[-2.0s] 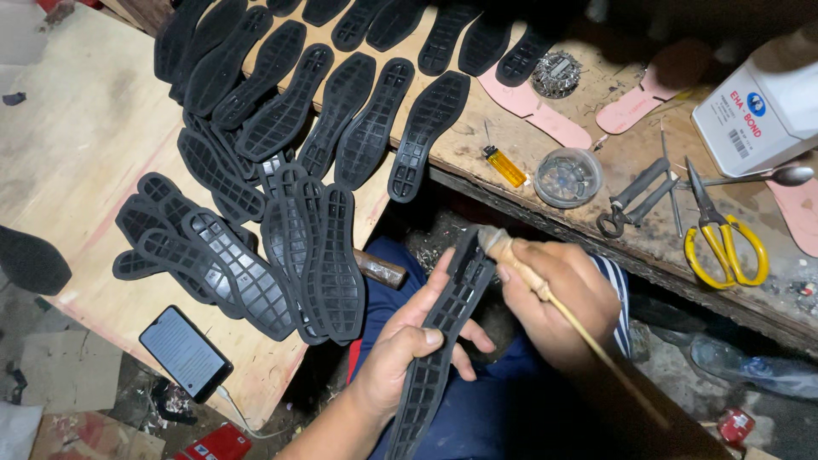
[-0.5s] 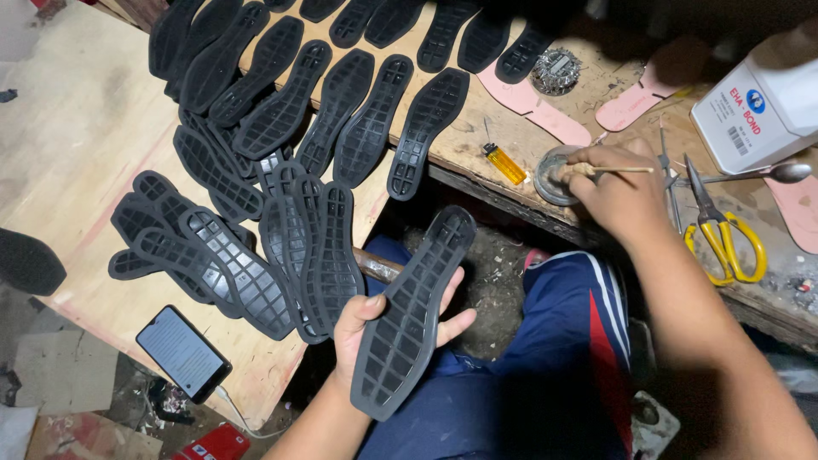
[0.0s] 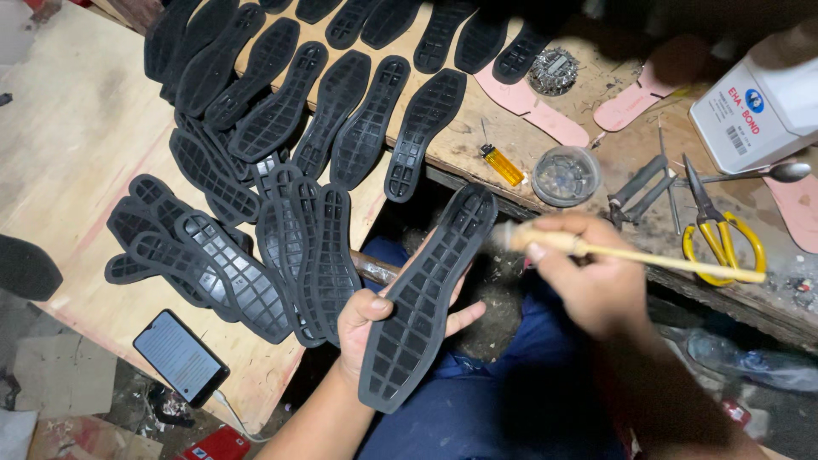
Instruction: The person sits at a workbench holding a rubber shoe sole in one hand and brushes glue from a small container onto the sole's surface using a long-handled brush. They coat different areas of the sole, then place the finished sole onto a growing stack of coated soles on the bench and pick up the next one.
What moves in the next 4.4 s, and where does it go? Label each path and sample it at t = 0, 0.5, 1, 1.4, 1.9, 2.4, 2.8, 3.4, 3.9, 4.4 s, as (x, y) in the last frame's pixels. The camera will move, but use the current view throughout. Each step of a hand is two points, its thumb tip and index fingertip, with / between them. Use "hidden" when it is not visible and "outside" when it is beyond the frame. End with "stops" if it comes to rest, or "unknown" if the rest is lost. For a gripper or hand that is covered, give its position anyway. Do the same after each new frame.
black rubber shoe sole: (427, 298) (433, 296) (446, 290) (447, 261) (447, 237) (446, 238) (462, 253) (417, 251) (435, 269) (468, 252)
long-handled wooden glue brush: (628, 254) (568, 335) (617, 282) (571, 308) (554, 380) (547, 378) (544, 370) (633, 178) (652, 164) (551, 353)
left hand: (380, 308)/(447, 233) (384, 301)/(454, 235) (395, 296)/(466, 232) (399, 262)/(460, 213) (408, 228)/(450, 169) (413, 216)/(446, 171) (440, 231)/(473, 203) (361, 227)/(419, 188) (364, 227)/(447, 203) (393, 212)/(479, 191)
right hand: (536, 249)/(539, 226) (489, 320)/(488, 293) (535, 252)/(549, 230) (504, 295)/(506, 272) (478, 349)/(481, 331) (477, 347)/(473, 331) (472, 336)/(461, 324) (584, 180)/(586, 168) (588, 173)/(597, 157) (476, 322)/(473, 300)

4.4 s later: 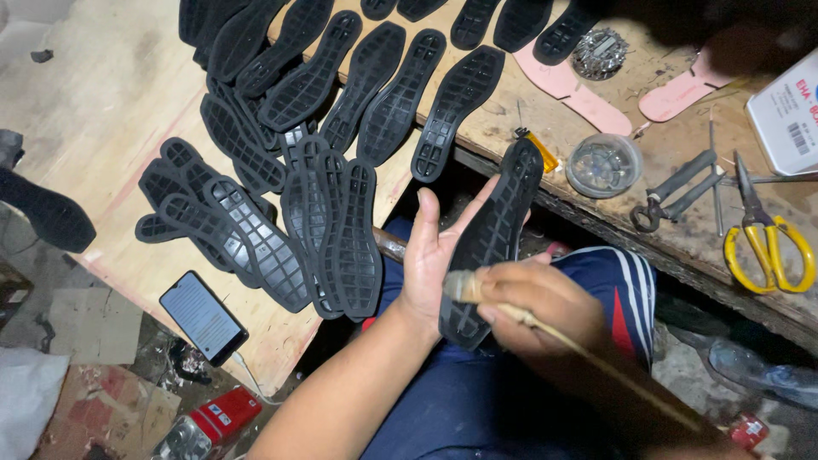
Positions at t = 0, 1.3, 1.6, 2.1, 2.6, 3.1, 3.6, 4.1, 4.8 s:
black rubber shoe sole: (492, 238) (492, 265) (475, 225) (472, 236) (466, 266) (448, 284) (448, 295) (433, 289) (430, 294)
long-handled wooden glue brush: (571, 346) (578, 303) (547, 375) (563, 354) (632, 253) (578, 296) (563, 316) (622, 275) (614, 279)
left hand: (419, 190)/(510, 175) (422, 212)/(512, 199) (397, 188)/(481, 167) (390, 196)/(483, 170) (409, 233)/(488, 206) (407, 243)/(476, 210) (423, 270)/(479, 225) (402, 270)/(455, 220) (404, 272)/(464, 229)
right hand: (495, 309)/(494, 286) (506, 263)/(518, 242) (471, 335)/(467, 323) (486, 296)/(486, 285) (556, 216)/(569, 202) (508, 252)/(517, 237) (506, 258)/(521, 243) (551, 243)/(566, 225) (545, 244)/(563, 226)

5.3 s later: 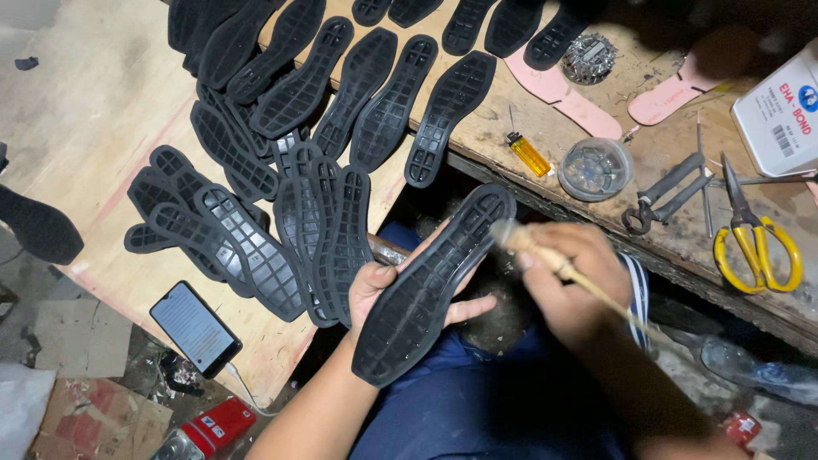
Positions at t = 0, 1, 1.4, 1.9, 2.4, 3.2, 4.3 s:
black rubber shoe sole: (432, 285) (450, 221) (456, 232) (444, 269) (354, 256) (243, 235) (107, 198)
long-handled wooden glue brush: (592, 290) (555, 356) (539, 381) (555, 289) (613, 267) (607, 272) (578, 275)
left hand: (386, 271)/(460, 220) (414, 202)/(453, 157) (429, 208)/(462, 171) (406, 243)/(450, 200) (339, 317)/(350, 293) (314, 275)/(307, 274) (119, 206)/(122, 211)
right hand: (519, 261)/(532, 241) (475, 339)/(477, 328) (462, 347)/(464, 333) (491, 283)/(491, 267) (574, 258)/(566, 250) (551, 267)/(547, 257) (544, 268)/(546, 261)

